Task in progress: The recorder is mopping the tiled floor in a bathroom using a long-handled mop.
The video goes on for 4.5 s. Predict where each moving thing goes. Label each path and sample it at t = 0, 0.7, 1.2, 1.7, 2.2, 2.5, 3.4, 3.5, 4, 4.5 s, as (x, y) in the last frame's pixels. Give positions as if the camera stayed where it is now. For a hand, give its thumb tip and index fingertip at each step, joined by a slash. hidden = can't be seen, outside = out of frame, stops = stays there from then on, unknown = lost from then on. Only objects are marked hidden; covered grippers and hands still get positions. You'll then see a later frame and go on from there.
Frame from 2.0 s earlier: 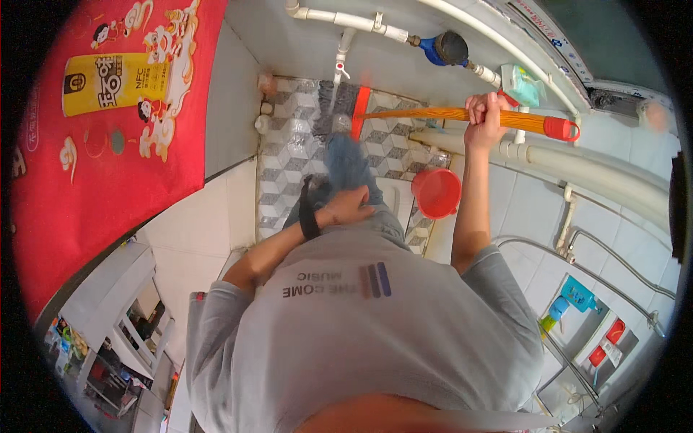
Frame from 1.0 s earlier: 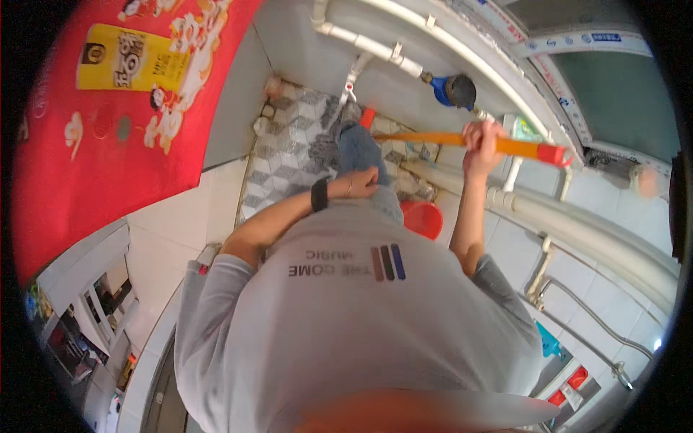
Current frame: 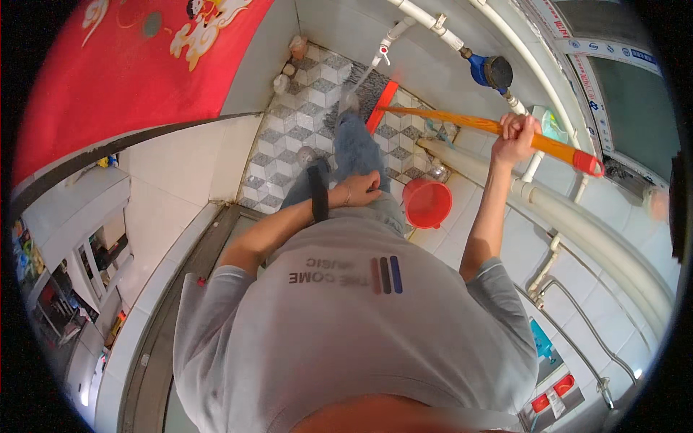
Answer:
mop with orange handle and red-and-grey head: (455, 119) (457, 108) (463, 112) (474, 125) (471, 117) (466, 111) (439, 86) (442, 103) (436, 113) (467, 131)
left hand: (379, 193)/(372, 185) (371, 158)/(363, 153) (373, 194)/(370, 181) (374, 195)/(373, 185) (379, 180)/(379, 171) (385, 173)/(385, 162) (392, 166)/(394, 156) (389, 170)/(392, 160) (363, 200)/(368, 189) (279, 181)/(278, 182)
right hand: (530, 117)/(521, 131) (501, 100)/(496, 116) (517, 105)/(506, 120) (523, 128)/(515, 144) (520, 116)/(514, 132) (514, 105)/(510, 122) (456, 70)/(464, 84) (456, 88)/(463, 99) (442, 101)/(444, 108) (517, 121)/(514, 135)

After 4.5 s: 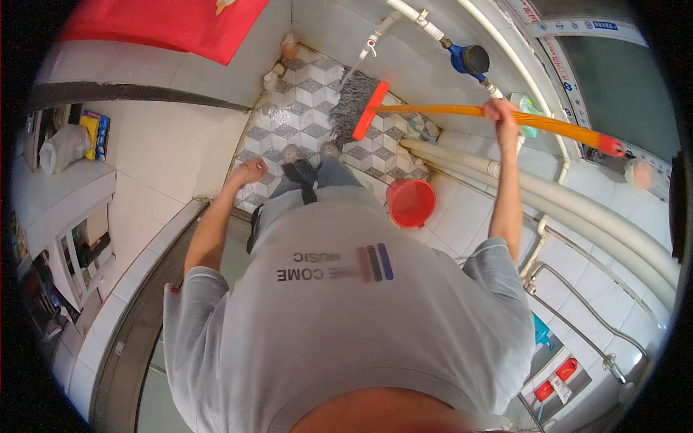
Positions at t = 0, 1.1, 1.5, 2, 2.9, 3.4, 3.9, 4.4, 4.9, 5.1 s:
mop with orange handle and red-and-grey head: (449, 109) (315, 72) (280, 67) (323, 26) (310, 52) (307, 40) (287, 59) (289, 41) (289, 34) (285, 42)
left hand: (266, 168)/(265, 169) (316, 47)/(313, 62) (250, 32)/(255, 43) (298, 14)/(292, 26) (249, 44)/(251, 58) (263, 24)/(259, 39) (199, 68)/(215, 75) (224, 45)/(232, 54) (248, 29)/(249, 44) (241, 35)/(242, 46)
right hand: (495, 98)/(493, 111) (348, 171)/(367, 181) (350, 188)/(357, 194) (355, 161)/(361, 168) (320, 152)/(325, 149) (316, 134)/(323, 134) (319, 121)/(321, 120) (312, 109)/(314, 106) (312, 93)/(314, 91) (314, 113)/(316, 110)

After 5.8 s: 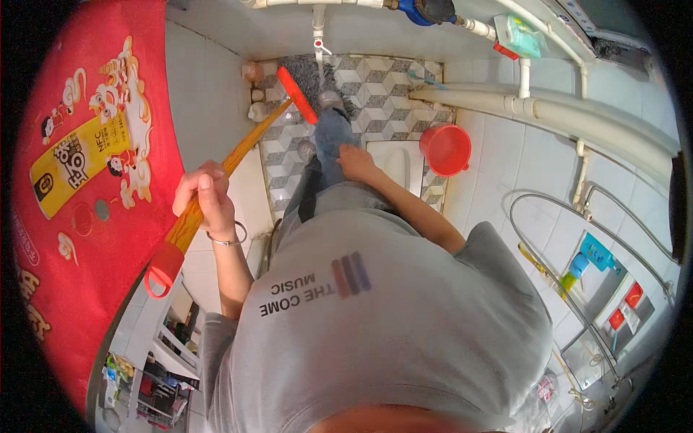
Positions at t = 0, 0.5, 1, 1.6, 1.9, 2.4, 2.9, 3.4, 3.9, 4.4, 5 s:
mop with orange handle and red-and-grey head: (245, 145) (248, 133) (232, 120) (255, 102) (258, 129) (258, 111) (263, 94) (272, 96) (282, 92) (273, 102) (259, 112)
left hand: (200, 181)/(210, 182) (206, 158)/(213, 161) (263, 86)/(267, 95) (54, 82)/(76, 112) (191, 127)/(204, 141) (218, 103)/(219, 125) (250, 89)/(245, 109) (241, 83)/(244, 103) (250, 81)/(254, 102) (241, 97)/(243, 119) (223, 110)/(231, 129)
right hand: (339, 162)/(344, 155) (354, 156)/(361, 150) (362, 155)/(367, 155) (373, 183)/(381, 178) (353, 200)/(351, 191) (358, 210)/(358, 204) (337, 159)/(341, 153) (343, 196)/(351, 187) (349, 183)/(355, 178) (366, 176)/(374, 174) (356, 169)/(364, 170)

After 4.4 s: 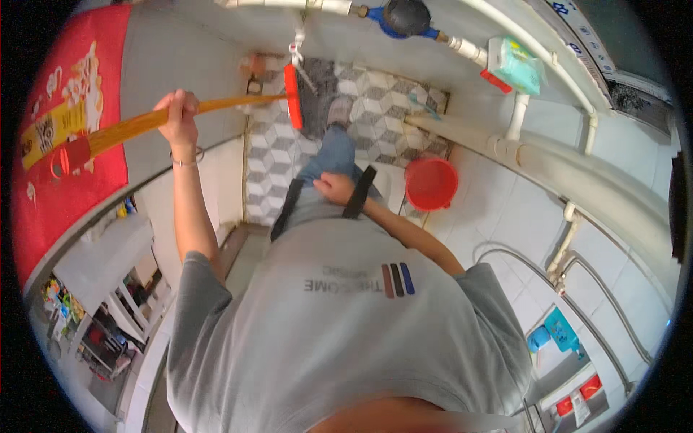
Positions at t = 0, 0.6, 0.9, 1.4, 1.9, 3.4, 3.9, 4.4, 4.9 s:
mop with orange handle and red-and-grey head: (211, 105) (200, 112) (201, 114) (200, 112) (199, 117) (184, 158) (184, 152) (207, 136) (190, 135)
left hand: (182, 98)/(183, 117) (169, 107)/(173, 124) (172, 103)/(176, 122) (169, 97)/(172, 117) (179, 101)/(181, 121) (183, 140)/(187, 156) (180, 152)/(180, 170) (216, 143)/(208, 158) (173, 147)/(175, 164)
right hand: (315, 191)/(326, 191) (305, 182)/(316, 184) (303, 166)/(314, 169) (315, 162)/(324, 164) (312, 182)/(319, 183) (328, 192)/(344, 193) (317, 172)/(330, 175) (322, 156)/(333, 158) (307, 176)/(318, 179)

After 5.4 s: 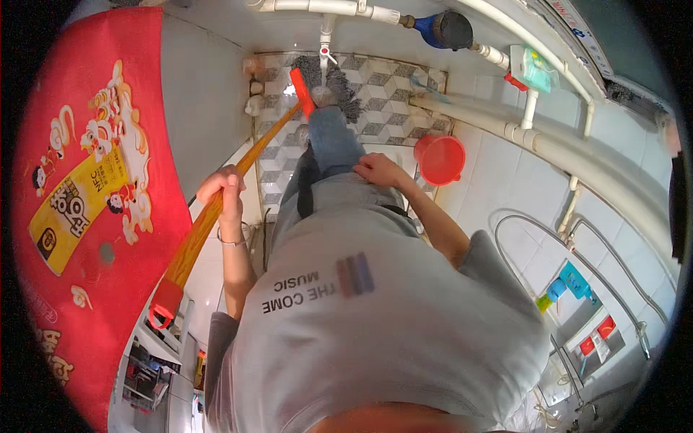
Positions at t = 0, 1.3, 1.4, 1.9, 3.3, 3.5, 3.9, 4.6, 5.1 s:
mop with orange handle and red-and-grey head: (249, 159) (248, 143) (249, 146) (243, 153) (242, 191) (242, 184) (235, 177) (234, 190) (238, 186)
left hand: (233, 179)/(230, 197) (223, 154)/(229, 175) (223, 159)/(230, 179) (227, 173)/(236, 189) (224, 204)/(239, 208) (222, 200)/(238, 204) (221, 189)/(236, 196) (223, 189)/(237, 194) (217, 192)/(233, 195)
right hand: (355, 177)/(366, 177) (405, 162)/(414, 164) (407, 160)/(416, 164) (405, 136)/(417, 137) (406, 115)/(417, 109) (413, 114)/(425, 108) (403, 105)/(414, 102) stops

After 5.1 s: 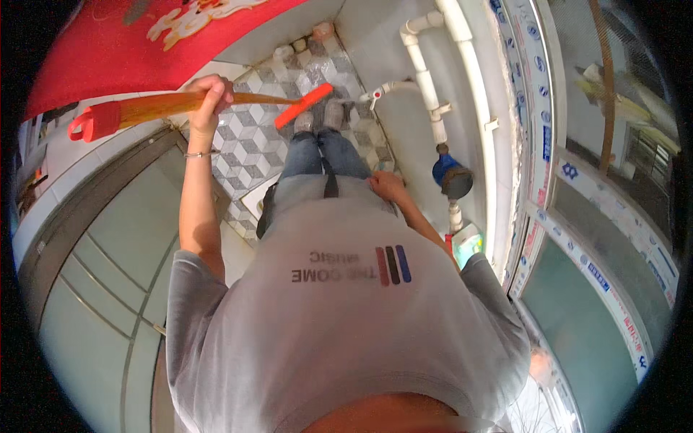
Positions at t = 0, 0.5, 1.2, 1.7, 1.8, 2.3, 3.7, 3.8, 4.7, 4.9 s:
mop with orange handle and red-and-grey head: (234, 99) (242, 92) (257, 98) (241, 94) (239, 97) (233, 94) (232, 95) (232, 95) (237, 81) (240, 78)
left hand: (219, 84)/(222, 99) (218, 79)/(222, 94) (243, 92)/(244, 105) (229, 77)/(235, 90) (232, 78)/(238, 90) (242, 74)/(245, 89) (243, 74)/(244, 89) (242, 71)/(244, 87) (207, 44)/(214, 60) (208, 44)/(215, 62)
right hand: (369, 178)/(377, 183) (380, 169)/(388, 173) (388, 163)/(395, 165) (375, 162)/(386, 166) (373, 163)/(384, 167) (354, 164)/(364, 167) (308, 196)/(317, 202) (300, 200)/(308, 207) (315, 213)/(321, 219) (326, 200)/(330, 205)

